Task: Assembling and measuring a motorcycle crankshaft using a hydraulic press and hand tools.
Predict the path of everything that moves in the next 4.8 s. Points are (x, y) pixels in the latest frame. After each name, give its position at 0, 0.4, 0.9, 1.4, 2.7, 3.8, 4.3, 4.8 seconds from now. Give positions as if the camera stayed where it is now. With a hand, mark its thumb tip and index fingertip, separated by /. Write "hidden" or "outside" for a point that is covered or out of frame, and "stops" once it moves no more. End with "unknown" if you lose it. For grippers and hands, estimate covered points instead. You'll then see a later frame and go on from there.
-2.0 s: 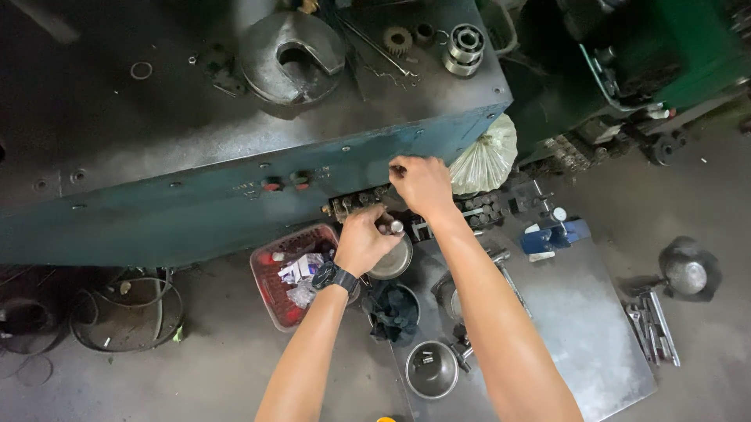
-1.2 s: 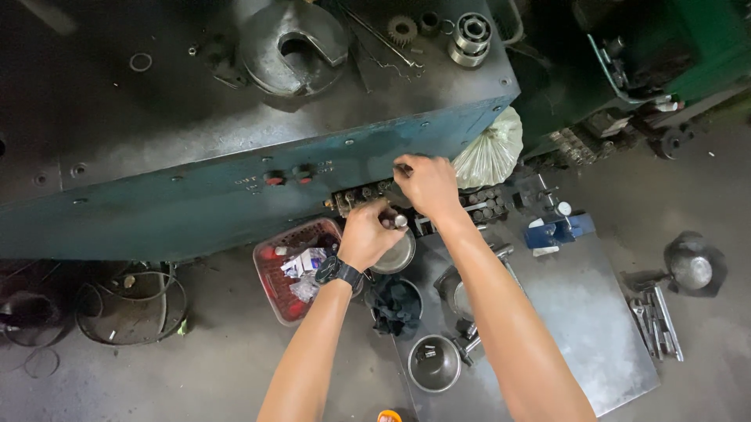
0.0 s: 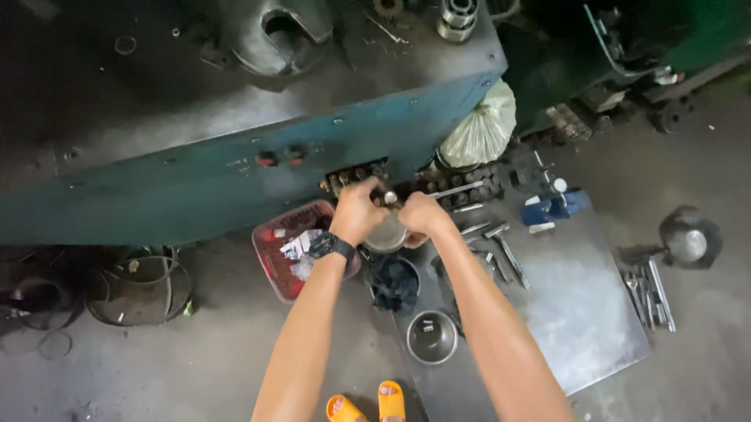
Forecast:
metal control lever with knob: (408, 211) (417, 220) (417, 217) (413, 215) (414, 213) (413, 211) (414, 211) (411, 189)
right hand: (406, 215)/(409, 223) (417, 221)/(416, 219) (409, 224)/(410, 220) (405, 221)/(408, 218) (402, 218)/(411, 216) (401, 212)/(410, 214) (401, 212)/(412, 215) (400, 185)/(413, 185)

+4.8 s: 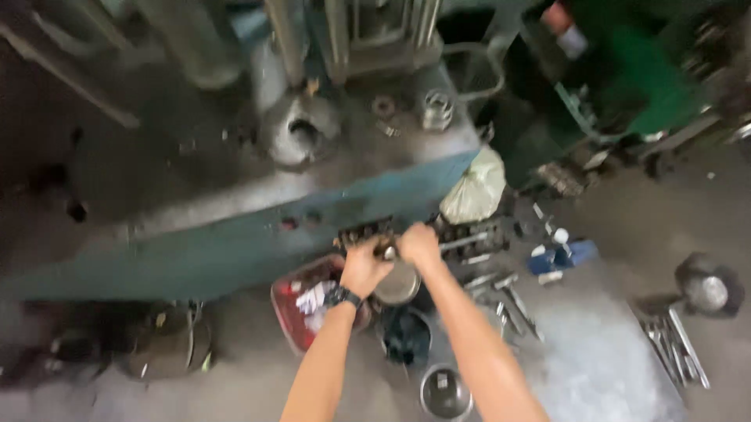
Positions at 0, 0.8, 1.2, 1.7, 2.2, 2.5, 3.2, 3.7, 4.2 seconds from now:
steel crankshaft with connecting rod: (381, 18) (381, 18) (381, 18) (381, 18) (380, 46) (379, 67) (375, 143) outside hidden
metal control lever with knob: (411, 243) (419, 248) (415, 259) hidden hidden hidden hidden hidden hidden
left hand: (392, 260)/(389, 238) (323, 244)/(332, 240) (328, 52)/outside outside outside outside (235, 141)/(198, 86) outside unknown
right hand: (400, 239)/(413, 239) (408, 247)/(420, 244) (407, 251)/(414, 250) (400, 101)/(407, 103) (367, 1)/outside outside (417, 137)/(403, 143) outside unknown

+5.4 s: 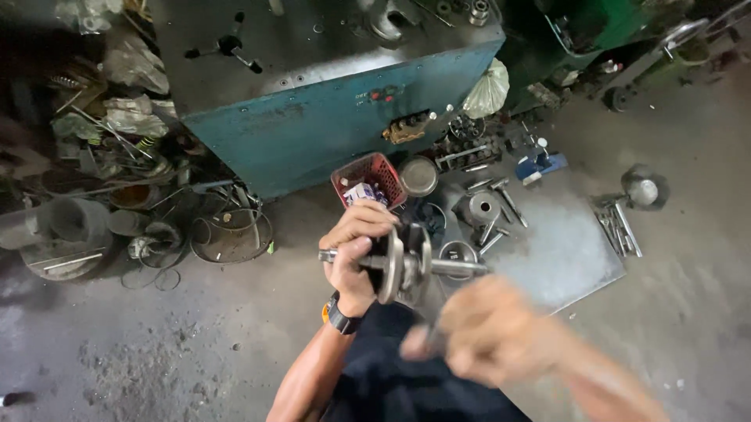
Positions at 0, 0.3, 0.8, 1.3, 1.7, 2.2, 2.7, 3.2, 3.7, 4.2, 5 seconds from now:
steel crankshaft with connecting rod: (402, 263) (391, 252) (363, 253) (538, 258) outside outside outside outside outside outside (544, 232)
left hand: (367, 248)/(392, 231) (362, 243)/(391, 228) (350, 242)/(383, 229) (472, 261)/(489, 256) (610, 352)/(626, 355) (712, 384)/(740, 383) outside outside outside (668, 254)/(664, 239) (524, 270)/(514, 260)
right hand: (444, 311)/(448, 316) (419, 334)/(393, 332) (442, 270)/(428, 257) (520, 341)/(553, 329) (710, 382)/(699, 380) outside outside outside outside (651, 208)/(640, 210) (468, 208)/(462, 203)

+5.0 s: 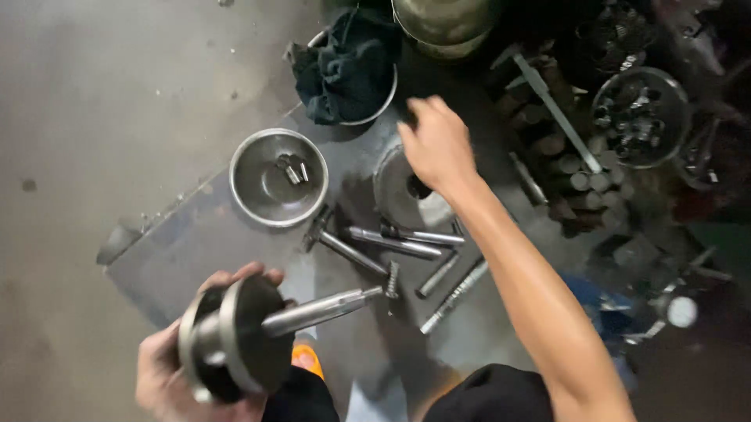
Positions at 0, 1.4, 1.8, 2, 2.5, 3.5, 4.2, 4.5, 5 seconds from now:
steel crankshaft with connecting rod: (232, 338) (247, 313) (359, 294) (330, 297) (330, 349) (337, 360) (350, 361) (374, 342) (380, 323)
vernier caliper: (552, 105) (551, 95) (624, 117) (666, 176) (389, 344) (404, 369) (419, 368) (437, 348) (553, 217)
left hand: (184, 313)/(239, 274) (158, 293)/(198, 278) (300, 264)/(353, 234) (276, 265)/(333, 242) (259, 308)/(321, 286) (264, 327)/(325, 293) (284, 323)/(339, 301) (312, 300)/(363, 285) (339, 287)/(371, 281)
right hand: (400, 127)/(409, 105) (573, 135)/(584, 127) (600, 170)/(620, 134) (625, 220)/(670, 161) (426, 345)/(411, 305) (417, 359)/(407, 323) (421, 354)/(415, 315) (439, 340)/(438, 300) (532, 235)/(567, 201)

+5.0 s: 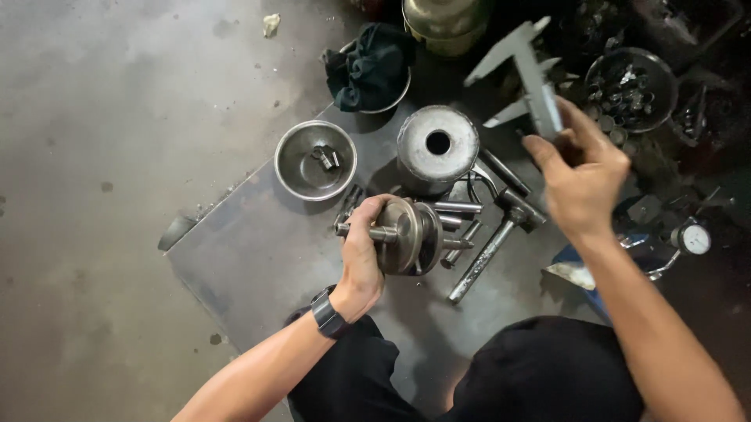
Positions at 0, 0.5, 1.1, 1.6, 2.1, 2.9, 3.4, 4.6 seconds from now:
steel crankshaft with connecting rod: (407, 237) (412, 228) (385, 232) (358, 235) (326, 207) outside hidden outside
vernier caliper: (542, 105) (569, 101) (542, 79) (540, 83) (548, 94) stops
left hand: (371, 201)/(398, 203) (374, 186)/(415, 189) (274, 283)/(296, 281) (300, 226)/(339, 196) (276, 198)/(308, 167) outside unknown
right hand: (531, 138)/(554, 101) (553, 119)/(571, 103) (530, 81)/(543, 70) (537, 91)/(539, 81) (390, 233)/(372, 171) outside unknown

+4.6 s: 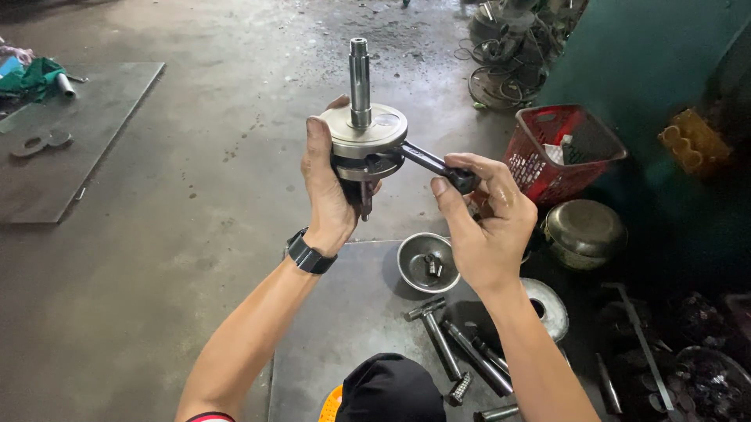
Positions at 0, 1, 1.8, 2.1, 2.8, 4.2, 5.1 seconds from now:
steel crankshaft with connecting rod: (364, 138) (443, 237) (486, 301) (528, 290) (537, 312) stops
short steel sleeve punch: (502, 420) (502, 420) (502, 420) (502, 420) (502, 420) (488, 417) (574, 292)
steel hammer: (502, 411) (502, 411) (502, 411) (502, 411) (502, 411) (502, 411) outside
left hand: (306, 121)/(350, 99) (435, 252)/(429, 220) (460, 257)/(486, 269) (536, 260)/(537, 267) (563, 302)/(550, 294) (508, 414)/(505, 389) (589, 311)/(588, 297)
right hand: (438, 184)/(453, 163) (440, 180)/(465, 181) (550, 328)/(546, 322) (560, 386)/(550, 388) (513, 354)/(539, 342) (516, 416)/(518, 406) outside

